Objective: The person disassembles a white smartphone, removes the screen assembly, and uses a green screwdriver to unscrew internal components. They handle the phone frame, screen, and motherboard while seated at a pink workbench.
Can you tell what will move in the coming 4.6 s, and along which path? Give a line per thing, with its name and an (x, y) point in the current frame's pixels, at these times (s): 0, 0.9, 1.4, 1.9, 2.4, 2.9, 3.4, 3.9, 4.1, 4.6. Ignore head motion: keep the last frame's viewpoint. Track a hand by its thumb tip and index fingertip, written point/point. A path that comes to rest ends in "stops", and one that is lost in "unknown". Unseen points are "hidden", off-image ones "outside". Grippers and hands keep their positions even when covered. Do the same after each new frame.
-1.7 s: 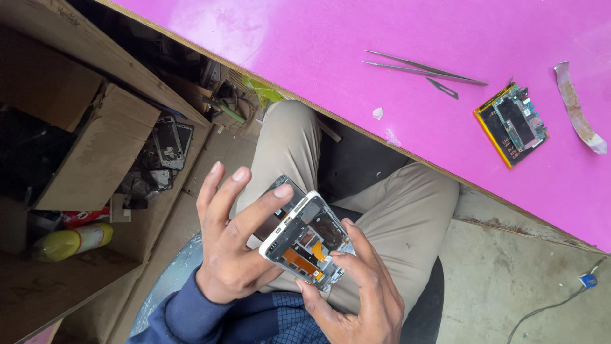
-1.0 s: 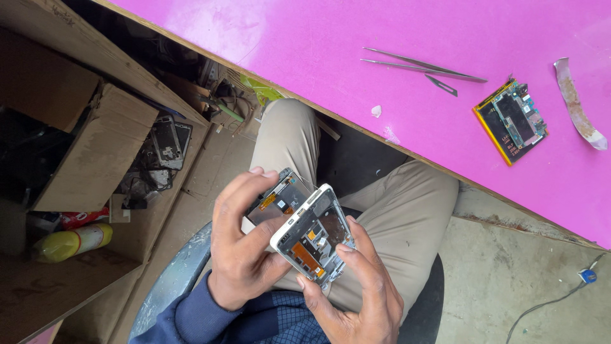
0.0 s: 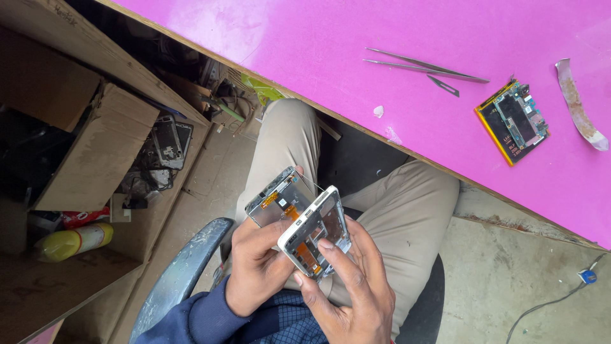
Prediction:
white smartphone frame: (316, 235) (340, 286) (350, 285) (340, 282) (340, 283) (341, 284) (340, 287) (344, 285) (343, 285) (356, 288)
phone screen assembly with orange flex cable: (282, 205) (257, 225) (226, 217) (207, 214) (202, 215) (203, 213) (218, 213) (218, 232) (215, 225) (210, 216)
left hand: (312, 243)/(310, 223) (252, 228)/(291, 186) (211, 217)/(256, 173) (181, 216)/(226, 167) (174, 219)/(218, 167) (179, 214)/(225, 166) (214, 218)/(263, 175) (217, 246)/(258, 189) (214, 247)/(255, 184) (193, 233)/(245, 178)
right hand: (300, 278)/(324, 239) (287, 295)/(327, 235) (296, 293)/(345, 231) (296, 297)/(347, 241) (300, 295)/(352, 244) (301, 297)/(349, 247) (296, 306)/(344, 244) (299, 299)/(347, 236) (298, 301)/(348, 241) (347, 272)/(322, 247)

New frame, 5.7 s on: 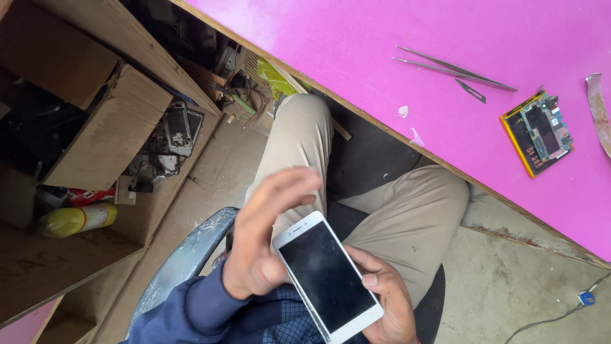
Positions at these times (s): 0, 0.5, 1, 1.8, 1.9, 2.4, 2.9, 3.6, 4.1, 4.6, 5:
white smartphone frame: (325, 280) (327, 252) (328, 252) (331, 253) (332, 254) (345, 252) (341, 255) (342, 251) (343, 252) (329, 275) (326, 266)
phone screen assembly with orange flex cable: (328, 277) (341, 262) (338, 258) (342, 260) (343, 261) (362, 253) (372, 248) (369, 244) (371, 246) (361, 234) (353, 225)
left hand: (269, 269)/(306, 179) (322, 295)/(337, 199) (314, 293)/(322, 207) (312, 286)/(318, 230) (315, 286)/(323, 232) (343, 306)/(342, 240) (351, 315)/(356, 261) (359, 303)/(358, 249) (368, 306)/(366, 252) (342, 257)/(339, 206) (339, 255)/(334, 203)
right hand: (371, 279)/(337, 250) (360, 285)/(355, 238) (318, 304)/(356, 228) (328, 287)/(363, 230) (331, 286)/(364, 230) (341, 270)/(379, 246) (358, 263)/(384, 261) (358, 267)/(379, 257) (360, 266)/(380, 255) (372, 242)/(377, 226) (372, 240)/(381, 227)

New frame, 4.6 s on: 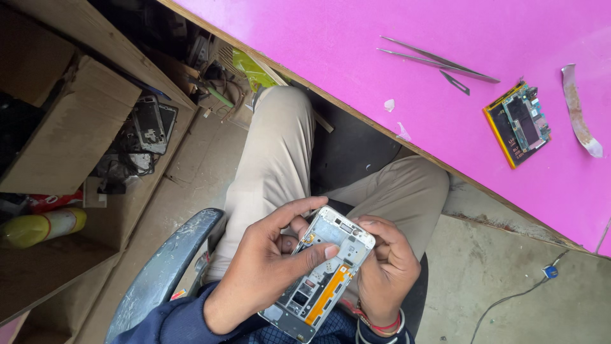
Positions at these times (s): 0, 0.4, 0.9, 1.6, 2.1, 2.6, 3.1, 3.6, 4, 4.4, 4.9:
white smartphone frame: (317, 273) (315, 265) (321, 260) (314, 284) (311, 289) (310, 290) (310, 291) (312, 285) (314, 289) (312, 292) (319, 285)
phone screen assembly with orange flex cable: (350, 231) (342, 222) (320, 219) (341, 233) (331, 231) (324, 225) (328, 227) (323, 231) (320, 231) (321, 238) (317, 240)
left hand: (331, 254)/(327, 202) (328, 252)/(322, 200) (331, 261)/(327, 216) (326, 266)/(322, 214) (326, 271)/(322, 217) (325, 273)/(321, 220) (324, 271)/(321, 217) (328, 275)/(323, 224) (327, 276)/(324, 224) (328, 276)/(327, 228) (332, 278)/(332, 236)
right hand: (361, 238)/(366, 222) (361, 237)/(371, 223) (352, 237)/(365, 228) (358, 246)/(365, 228) (358, 244)/(366, 232) (359, 246)/(366, 234) (364, 247)/(365, 234) (353, 255)/(365, 248) (352, 254)/(364, 247) (350, 257)/(362, 249) (353, 261)/(362, 253)

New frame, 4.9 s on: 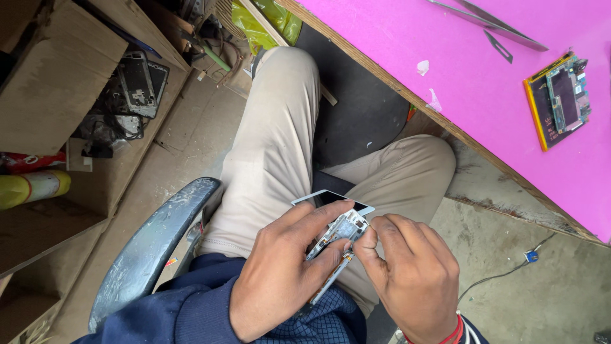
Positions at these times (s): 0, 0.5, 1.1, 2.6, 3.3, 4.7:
white smartphone frame: (332, 253) (327, 271) (339, 277) (334, 265) (338, 262) (321, 258)
phone screen assembly with orange flex cable: (331, 205) (356, 204) (369, 203) (357, 186) (356, 195) (368, 259)
left hand: (346, 246)/(348, 202) (350, 250)/(350, 196) (349, 269)/(350, 206) (339, 248)/(336, 183) (341, 262)/(354, 233) (342, 292)/(352, 177)
right hand: (366, 230)/(378, 222) (387, 232)/(398, 222) (395, 247)/(414, 234) (392, 238)/(411, 215) (355, 237)/(370, 239) (376, 249)/(376, 219)

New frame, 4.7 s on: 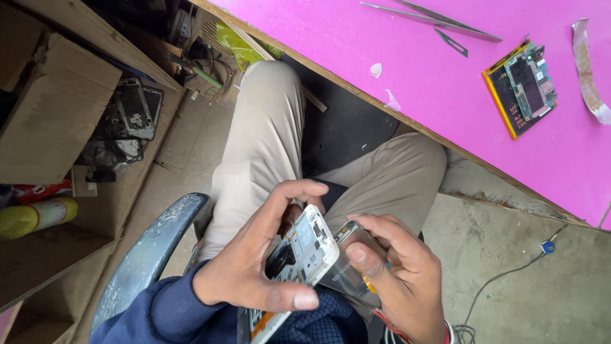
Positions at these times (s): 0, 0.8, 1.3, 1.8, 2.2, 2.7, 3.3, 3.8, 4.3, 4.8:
white smartphone frame: (291, 268) (307, 233) (309, 240) (329, 266) (321, 275) (329, 263) (315, 255) (321, 256) (319, 268) (317, 261)
phone screen assembly with orange flex cable: (351, 263) (344, 232) (329, 281) hidden hidden hidden hidden hidden hidden hidden
left hand: (310, 300)/(321, 186) (321, 268)/(323, 196) (336, 279)/(317, 188) (336, 273)/(345, 237) (333, 261)/(342, 241) (336, 262)/(336, 247) (332, 266)/(335, 252) (328, 272)/(329, 261) (326, 267)/(329, 257) (323, 261)/(324, 255)
right hand: (358, 253)/(358, 222) (353, 255)/(359, 235) (350, 265)/(349, 235) (361, 261)/(375, 234) (350, 250)/(359, 248) (346, 248)/(360, 249) (338, 250)/(349, 250) (361, 255)/(372, 243) (419, 180)/(413, 184) (454, 205)/(438, 162)

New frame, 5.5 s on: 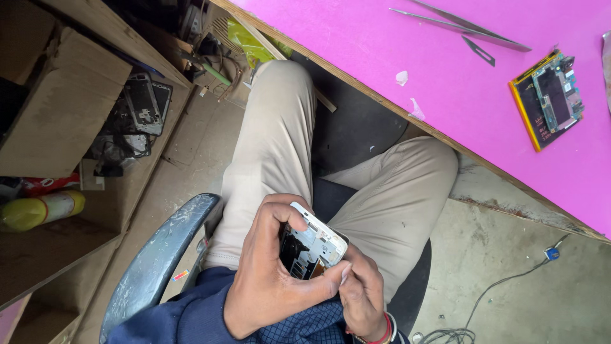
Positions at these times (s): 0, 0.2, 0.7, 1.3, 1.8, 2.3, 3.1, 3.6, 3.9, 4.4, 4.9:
white smartphone frame: (311, 247) (307, 243) (316, 244) (297, 263) (297, 264) (299, 269) (355, 281) (349, 280) (344, 276) (352, 277) (376, 281)
phone screen assembly with orange flex cable: hidden hidden hidden hidden hidden hidden (340, 254) (329, 259) (326, 260) (332, 272) (338, 272)
left hand: (340, 269)/(299, 224) (335, 256)/(293, 222) (328, 267)/(316, 225) (318, 235)/(333, 242) (324, 229)/(349, 217) (318, 217)/(355, 219) (386, 224)/(424, 186) (396, 203)/(419, 195) (389, 206)/(423, 190) (396, 213)/(421, 189) (397, 221)/(422, 192)
right hand: (347, 273)/(328, 241) (354, 264)/(359, 235) (337, 239)/(349, 230) (353, 238)/(355, 230) (347, 240)/(355, 231) (355, 237)/(362, 224) (426, 212)/(460, 198) (437, 219)/(454, 198) (432, 224)/(451, 202) (422, 215)/(446, 198) (427, 210)/(449, 198)

